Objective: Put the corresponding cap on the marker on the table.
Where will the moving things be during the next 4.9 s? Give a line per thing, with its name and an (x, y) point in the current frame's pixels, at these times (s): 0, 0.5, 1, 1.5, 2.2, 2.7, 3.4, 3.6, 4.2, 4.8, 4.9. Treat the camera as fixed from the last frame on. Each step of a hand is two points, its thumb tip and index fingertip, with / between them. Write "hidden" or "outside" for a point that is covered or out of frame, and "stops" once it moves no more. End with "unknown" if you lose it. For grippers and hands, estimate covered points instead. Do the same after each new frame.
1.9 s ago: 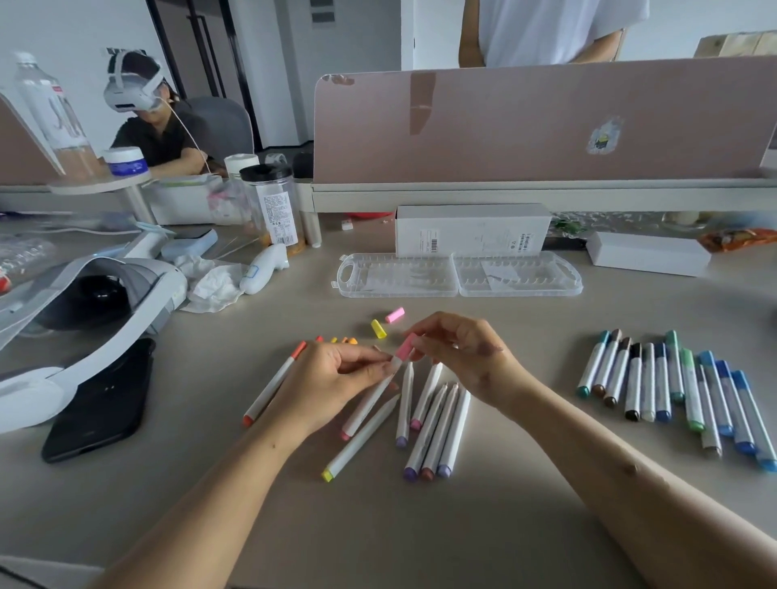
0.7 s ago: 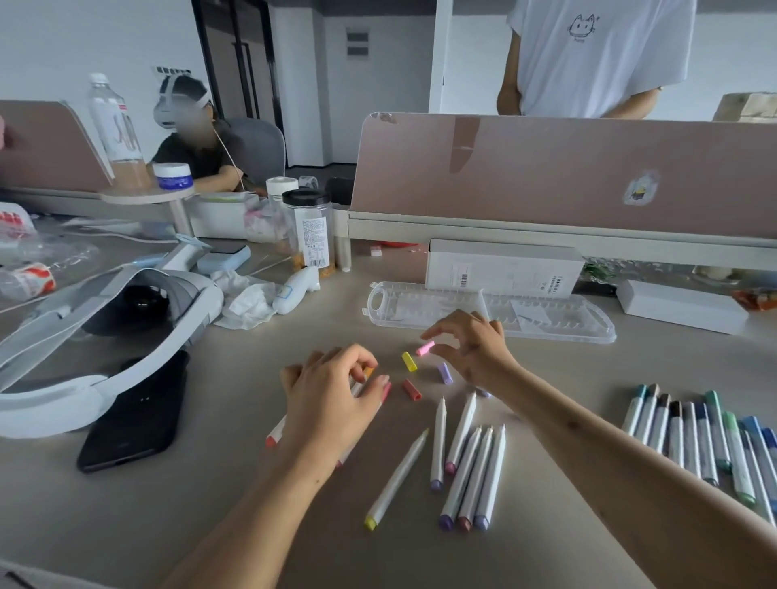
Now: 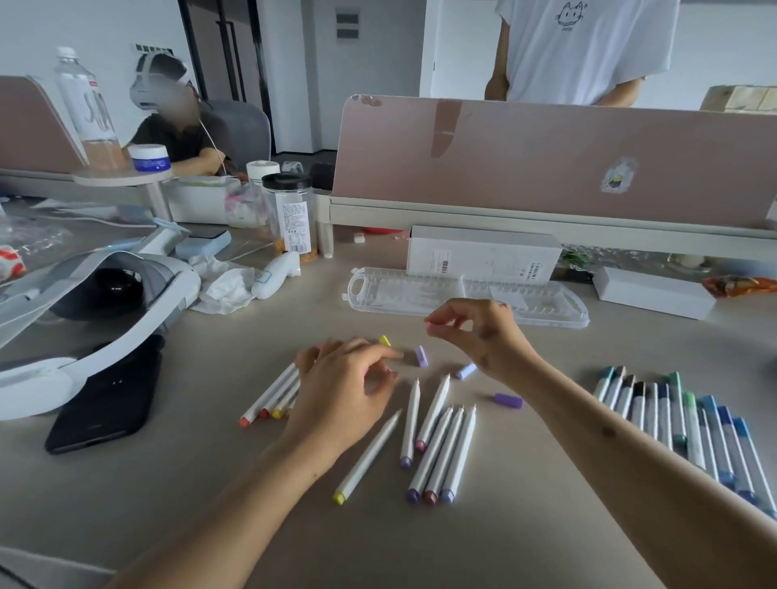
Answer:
pink marker cap: (431, 325) (480, 350) (480, 349) (484, 346) (460, 342) (362, 338) (353, 351) stops
white marker with pink end: (433, 412) (440, 404) (443, 406) (445, 372) (434, 351) (349, 352) (306, 373) (319, 377) (319, 377) hidden hidden
yellow marker cap: (385, 341) (385, 341) (385, 341) (385, 341) (385, 341) (385, 341) (386, 350) (383, 341) (436, 354) (428, 361) (427, 360)
white marker with yellow end: (368, 457) (368, 457) (368, 457) (368, 457) (368, 457) (368, 457) (368, 457) (368, 457) (359, 456) (359, 392) (360, 388)
left hand: (394, 368)/(400, 352) (452, 405)/(440, 389) (444, 413)/(429, 408) (433, 381)/(425, 377) (419, 359)/(423, 350) (364, 353)/(338, 370) (340, 329)/(321, 339) (352, 336)/(333, 348) (389, 428)/(370, 401) (387, 393)/(387, 388) (391, 389)/(389, 383)
right hand: (428, 329)/(429, 328) (485, 346)/(472, 338) (499, 344)/(486, 338) (503, 340)/(491, 333) (484, 342)/(482, 359) (445, 344)/(431, 335) (374, 334)/(385, 325) (384, 334)/(381, 334) (438, 348)/(428, 339) (433, 353)/(432, 348) (434, 351)/(432, 347)

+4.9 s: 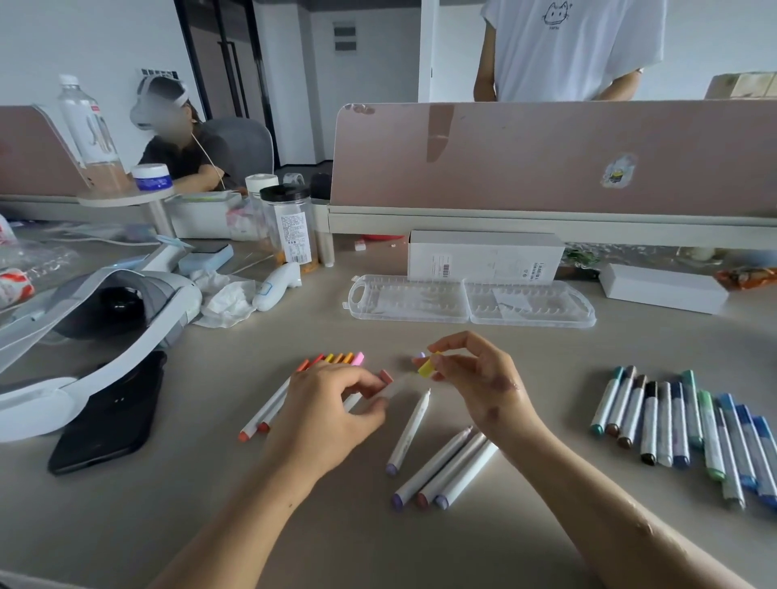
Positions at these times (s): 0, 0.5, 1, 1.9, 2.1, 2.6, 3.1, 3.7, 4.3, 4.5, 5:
yellow marker cap: (426, 367) (414, 370) (409, 354) (393, 399) stops
white marker with yellow end: (353, 400) (376, 389) (367, 381) (365, 419) (365, 418) (370, 417) hidden hidden (365, 423) stops
lavender marker cap: (418, 358) (418, 358) (418, 358) (418, 358) (420, 358) (424, 350) (453, 352) (452, 357) (436, 367) (437, 368) (397, 341)
white marker with lavender end: (409, 432) (409, 432) (409, 432) (409, 432) (409, 432) (409, 432) (409, 426) (392, 383) (390, 380) (391, 381) (362, 371)
left hand: (389, 398)/(388, 392) (383, 392)/(390, 380) (381, 375)/(390, 359) (376, 385)/(370, 386) (372, 386)/(371, 387) (401, 402)/(393, 404) (423, 430)/(409, 414) (395, 388)/(396, 378) (395, 375)/(399, 371) (396, 378)/(402, 373) (371, 369)/(364, 372)
right hand: (433, 358)/(432, 354) (424, 360)/(430, 362) (435, 344)/(420, 361) (430, 352)/(435, 348) (409, 353)/(428, 352) (419, 343)/(434, 351) (450, 358)/(457, 360) (451, 355)/(454, 358) (442, 368)/(433, 363) (442, 369)/(433, 363) (447, 355)/(439, 332)

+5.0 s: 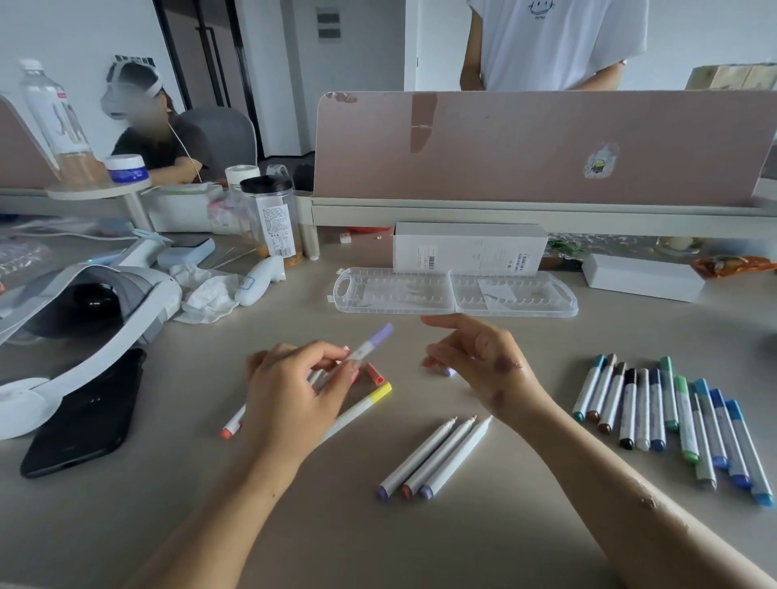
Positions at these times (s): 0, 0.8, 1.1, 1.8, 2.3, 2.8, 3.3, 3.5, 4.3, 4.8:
lavender marker cap: (381, 334) (354, 365) stops
white marker with lavender end: (346, 364) (317, 407) stops
dusty red marker cap: (374, 374) (375, 378) (371, 371) (461, 361) (467, 362) (465, 362) (454, 364) (446, 367) (436, 359) (418, 386)
white marker with dusty red end: (439, 457) (439, 457) (439, 457) (439, 457) (426, 436) (403, 389) (405, 388) (397, 385) (387, 373) (383, 403)
left hand: (355, 362)/(348, 366) (312, 357)/(309, 358) (314, 361)/(314, 361) (419, 420)/(417, 406) (417, 444)/(427, 427) (401, 399)/(397, 390) (399, 401)/(401, 389) (396, 393)/(401, 381) (381, 376)/(381, 372) (389, 402)/(378, 404)
right hand: (431, 347)/(423, 324) (365, 362)/(377, 358) (363, 361)/(376, 363) (464, 353)/(452, 340) (477, 352)/(477, 350) (476, 350)/(476, 349) (464, 357)/(472, 354) (461, 356)/(465, 366) (460, 358)/(463, 372) (484, 372)/(475, 368)

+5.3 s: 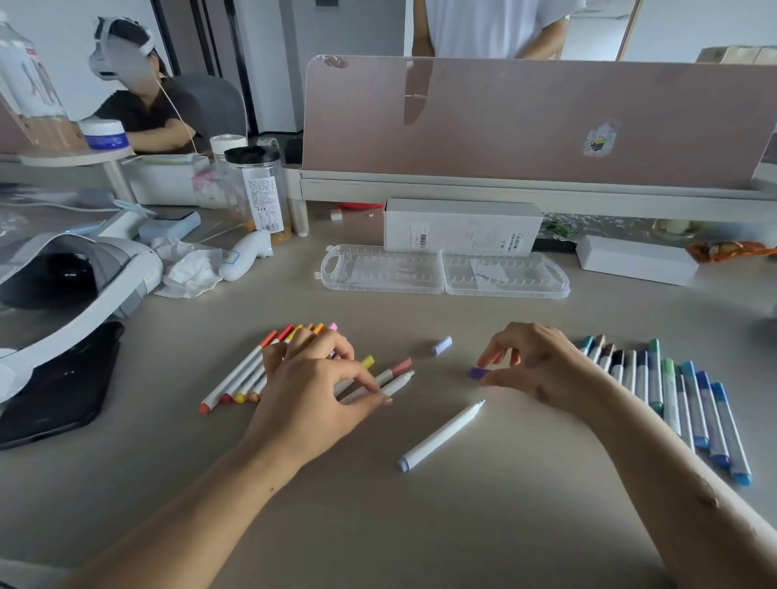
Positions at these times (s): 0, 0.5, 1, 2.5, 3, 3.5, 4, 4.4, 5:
dark purple marker cap: (480, 373) (466, 347) (455, 328) (415, 381) (419, 370) stops
white marker with dark purple end: (382, 392) (382, 384) (380, 367) (378, 398) (389, 387) stops
pale blue marker cap: (442, 345) (442, 345) (442, 345) (442, 345) (460, 348) (475, 352) (475, 354) (451, 340) (449, 350)
white marker with pale blue end: (442, 436) (442, 436) (442, 436) (442, 436) (442, 436) (432, 421) (394, 357) (392, 358) (404, 372)
left hand: (394, 400)/(377, 393) (386, 390)/(378, 384) (385, 370)/(380, 362) (389, 393)/(374, 387) (419, 398)/(406, 394) (432, 429)/(422, 417) (382, 361)/(376, 366) (382, 361)/(375, 359) (402, 380)/(407, 364)
right hand: (470, 378)/(484, 370) (468, 356)/(466, 350) (462, 328)/(458, 324) (452, 342)/(431, 325) (456, 349)/(456, 351) (474, 354)/(479, 352) (469, 351)/(477, 352) (454, 343)/(452, 341) (443, 355)/(432, 354)

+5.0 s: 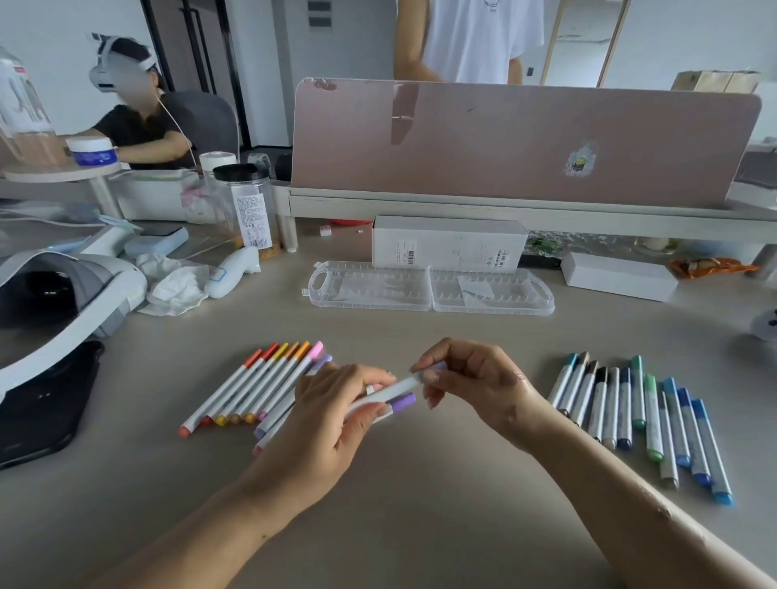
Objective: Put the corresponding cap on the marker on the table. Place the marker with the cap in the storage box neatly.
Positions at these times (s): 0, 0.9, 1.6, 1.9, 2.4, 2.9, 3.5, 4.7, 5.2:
pale blue marker cap: (433, 369) (407, 376) (400, 377) stops
white marker with pale blue end: (388, 392) hidden (374, 406) stops
white marker with black cap: (597, 404) (597, 404) (597, 404) (592, 380) (591, 390) (567, 355) (504, 331) (458, 253) (432, 273)
white marker with dark brown cap: (584, 393) (584, 393) (584, 393) (584, 393) (584, 393) (584, 393) (593, 397) (526, 287) (473, 268)
left hand: (385, 402)/(391, 384) (417, 391)/(425, 364) (611, 396)/(608, 389) (598, 394)/(592, 396) (593, 400)/(580, 399) (559, 361)/(559, 369) (497, 336)/(499, 340) (452, 261)/(465, 246) (437, 272)/(442, 264)
right hand: (427, 375)/(417, 374) (481, 331)/(475, 329) (700, 403)/(712, 408) (710, 423)/(721, 414) (680, 442)/(694, 415) (684, 421)/(682, 398) (592, 384)/(595, 378) (518, 289)/(522, 283) (466, 271)/(471, 268)

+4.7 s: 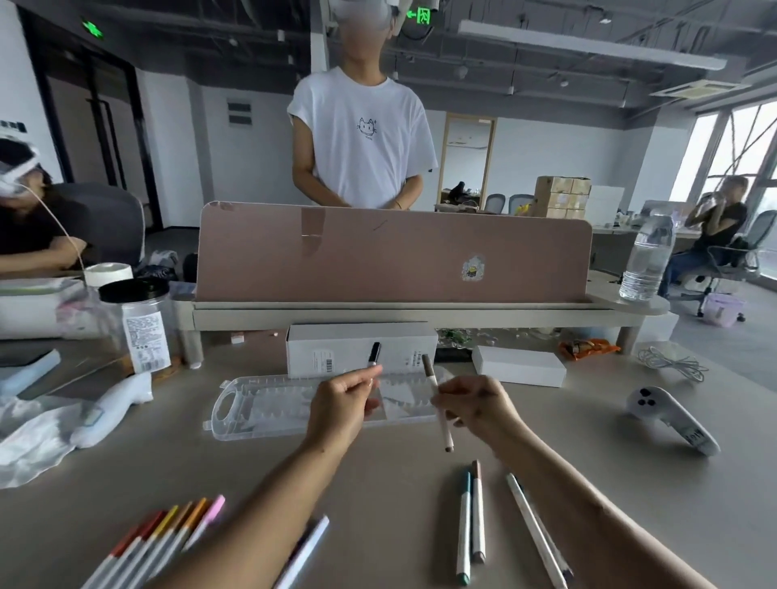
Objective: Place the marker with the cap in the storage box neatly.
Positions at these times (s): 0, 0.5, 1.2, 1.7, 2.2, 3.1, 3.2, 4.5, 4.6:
white marker with black cap: (370, 374) (350, 389) (356, 392) stops
white marker with dark brown cap: (438, 403) (390, 379) (382, 385) (371, 389) (365, 398) stops
white marker with tan cap: (478, 511) (478, 511) (478, 511) (478, 511) (478, 511) (478, 511) (478, 511) (467, 489) (466, 486)
left hand: (367, 380)/(378, 363) (355, 383)/(360, 373) (366, 391)/(357, 360) (362, 390)/(357, 373) (332, 405)/(331, 379) (366, 407)/(363, 382) (392, 420)/(391, 397) (485, 511)/(470, 520) (485, 508)/(472, 523)
right hand: (432, 404)/(434, 399) (384, 380)/(388, 377) (377, 382)/(380, 381) (365, 376)/(367, 378) (358, 389)/(366, 384) (421, 366)/(412, 343) (446, 378)/(439, 360) (581, 545)/(595, 540) (582, 544)/(594, 537)

